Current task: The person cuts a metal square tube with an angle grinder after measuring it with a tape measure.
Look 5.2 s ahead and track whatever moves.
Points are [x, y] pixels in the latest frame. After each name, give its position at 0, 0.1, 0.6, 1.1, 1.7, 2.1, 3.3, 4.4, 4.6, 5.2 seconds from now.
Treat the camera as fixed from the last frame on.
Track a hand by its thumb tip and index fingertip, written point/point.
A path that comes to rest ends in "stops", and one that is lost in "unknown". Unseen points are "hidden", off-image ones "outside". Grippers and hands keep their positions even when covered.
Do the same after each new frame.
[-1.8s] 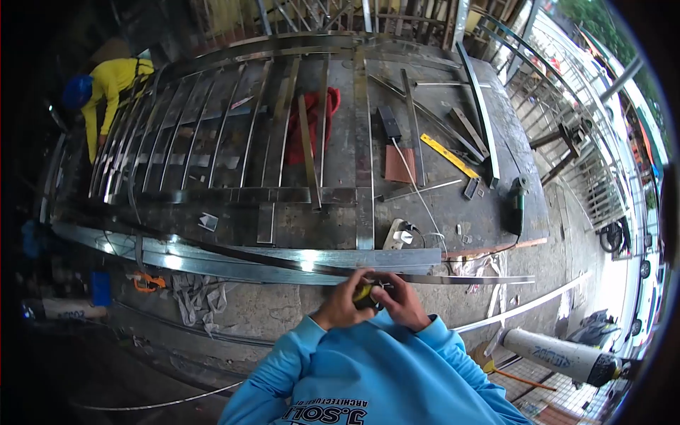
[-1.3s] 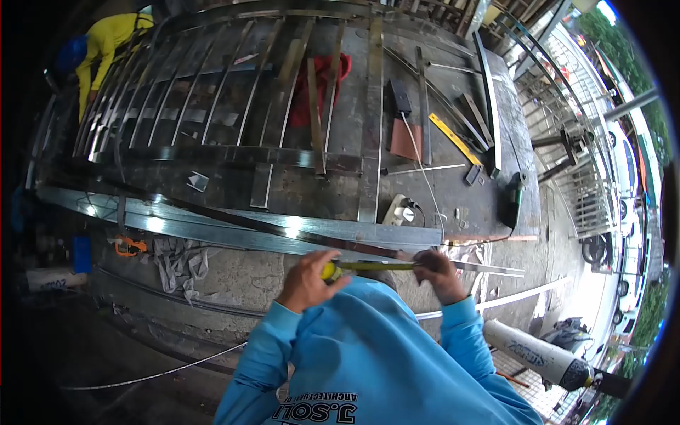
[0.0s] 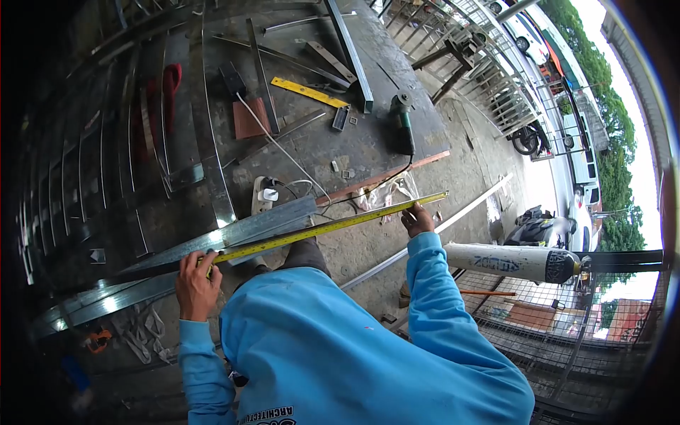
yellow tape measure: [206, 262] [196, 262] [191, 281] [191, 345] [197, 347] [173, 309] [184, 284] [171, 272] [173, 275] [176, 283]
short steel square tube: [153, 141] [153, 141] [153, 141] [153, 141] [154, 130] [214, 51] [256, 0] [389, 58] [375, 47] [354, 51]
left hand: [215, 269]/[213, 256] [203, 269]/[201, 255] [203, 281]/[200, 271] [190, 335]/[191, 333] [188, 337]/[195, 336] [168, 294]/[175, 294] [188, 268]/[195, 266] [184, 264]/[180, 261] [181, 267]/[179, 266] [181, 270]/[182, 267]
right hand: [416, 202]/[410, 203] [415, 201]/[408, 203] [419, 151]/[414, 154] [151, 168]/[171, 149] [175, 187]/[173, 193] [196, 137]/[204, 138] [199, 236]/[212, 200] [230, 180]/[252, 157] [226, 189]/[243, 153] [216, 209]/[243, 155]

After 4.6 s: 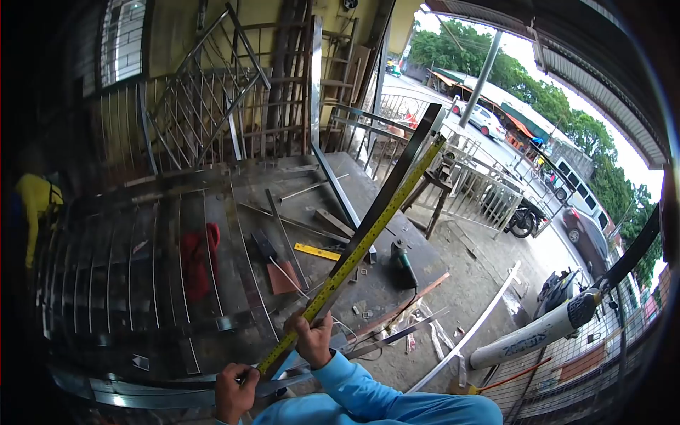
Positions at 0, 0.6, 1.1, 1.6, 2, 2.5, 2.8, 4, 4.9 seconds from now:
yellow tape measure: [246, 378] [250, 383] [267, 384] [267, 383] [244, 394] [252, 399] [259, 396] [278, 422] outside
short steel square tube: [367, 228] [358, 236] [370, 238] [393, 253] [383, 303] [372, 325] [376, 322] [305, 249] [290, 239]
left hand: [255, 373]/[251, 373] [256, 374]/[255, 374] [272, 374]/[269, 374] [277, 376]/[271, 374] [258, 386]/[254, 387] [265, 392]/[261, 392] [268, 390]/[264, 389] [272, 412]/[273, 413] [312, 419]/[314, 420]
right hand: [297, 321]/[301, 301] [295, 330]/[303, 303] [297, 337]/[298, 323] [321, 325]/[316, 319] [387, 288]/[366, 297] [403, 294]/[381, 301] [408, 293]/[388, 300] [305, 261]/[311, 253] [282, 256]/[293, 243]

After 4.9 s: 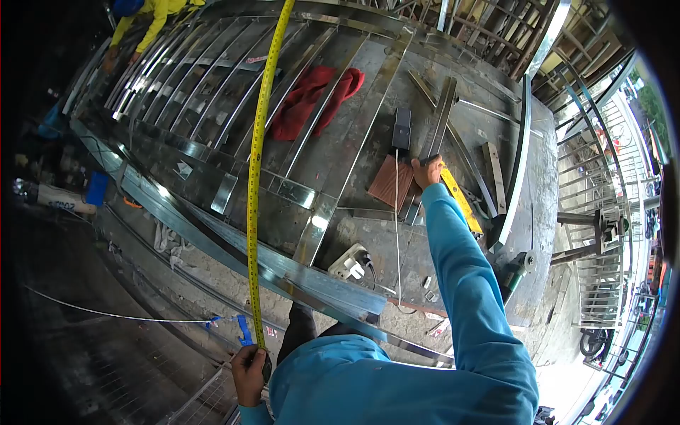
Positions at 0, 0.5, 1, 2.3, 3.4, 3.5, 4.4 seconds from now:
yellow tape measure: [260, 362] [266, 360] [268, 357] [263, 329] [270, 334] [260, 334] [276, 333]
short steel square tube: [436, 149] [437, 145] [441, 138] [458, 146] [458, 148] [458, 143] [457, 151]
short steel square tube: [427, 147] [430, 142] [434, 139] [452, 149] [452, 151] [452, 147] [450, 153]
left hand: [261, 351]/[263, 351] [262, 347]/[268, 351] [264, 345]/[270, 346] [263, 325]/[263, 334] [271, 329]/[273, 334] [259, 332]/[261, 335] [273, 326]/[276, 332]
right hand: [412, 159]/[436, 156] [412, 163]/[441, 152] [430, 167]/[449, 150] [461, 177]/[474, 158] [454, 173]/[473, 158] [463, 169]/[477, 161] [466, 174]/[480, 169]

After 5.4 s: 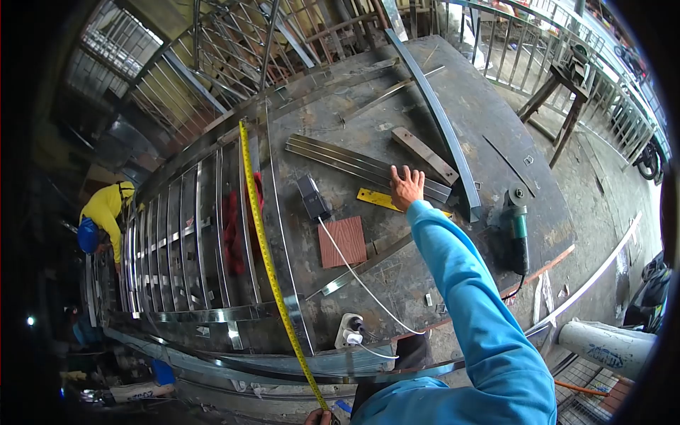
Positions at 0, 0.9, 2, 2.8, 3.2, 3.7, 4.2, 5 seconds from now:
yellow tape measure: [328, 418] [334, 417] [317, 387] [290, 416] [291, 417] outside outside outside
short steel square tube: hidden [372, 161] [433, 210] [333, 313] [308, 323] [317, 373] outside outside
left hand: [324, 413]/[327, 416] [331, 413]/[335, 416] [308, 383]/[320, 382] [288, 415]/[293, 411] [286, 415]/[296, 414] [284, 421]/[286, 415] outside/[257, 423] outside

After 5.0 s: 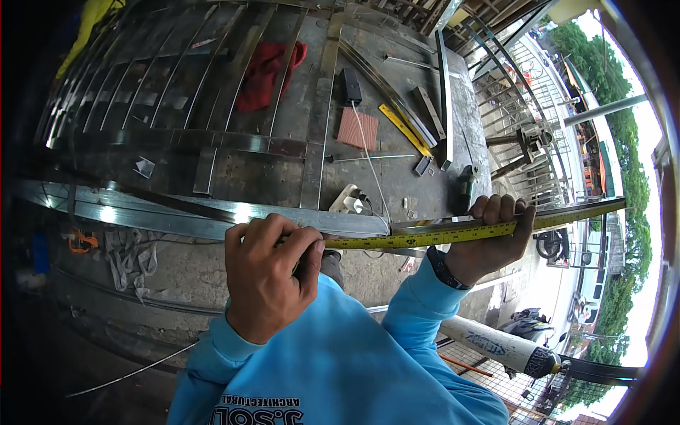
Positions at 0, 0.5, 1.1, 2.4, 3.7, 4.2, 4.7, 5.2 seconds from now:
yellow tape measure: [300, 251] [300, 246] [262, 266] [338, 312] [298, 234] [319, 231] [319, 228] [295, 230]
short steel square tube: [521, 220] [502, 185] [416, 101] stops
left hand: [315, 247]/[312, 242] [312, 243]/[310, 238] [263, 255]/[262, 257] [331, 303]/[329, 306] [304, 238]/[301, 234] [299, 232]/[296, 228] [302, 230]/[297, 226] [304, 230]/[299, 226]
right hand: [533, 210]/[520, 210] [506, 202]/[480, 185] [429, 137]/[434, 141] [386, 109]/[402, 96] [454, 262]/[451, 264] [467, 260]/[471, 265] [469, 258]/[472, 259] [463, 223]/[470, 216]

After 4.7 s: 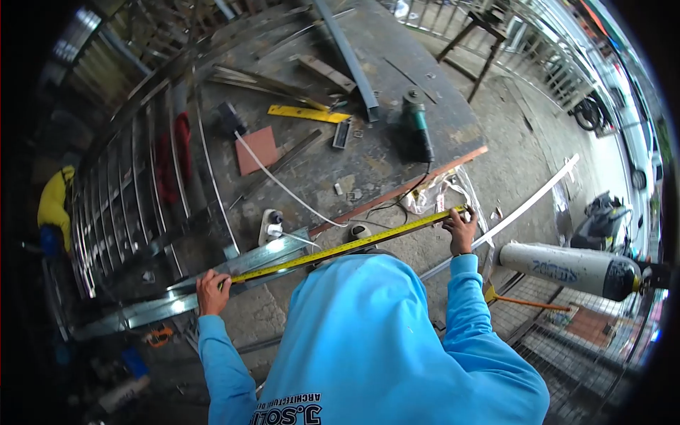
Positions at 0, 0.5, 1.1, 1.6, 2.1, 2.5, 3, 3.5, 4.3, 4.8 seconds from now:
small flat metal piece: [338, 189] [338, 189] [335, 186] hidden hidden hidden [258, 276] stops
right hand: [453, 210]/[464, 205] [403, 181]/[411, 165] [336, 188]/[336, 181] [274, 281]/[266, 275] [286, 286]/[277, 280] [275, 287]/[266, 277] [257, 278]/[254, 271] [256, 278]/[253, 273] [257, 280]/[257, 275] [260, 281]/[259, 277]

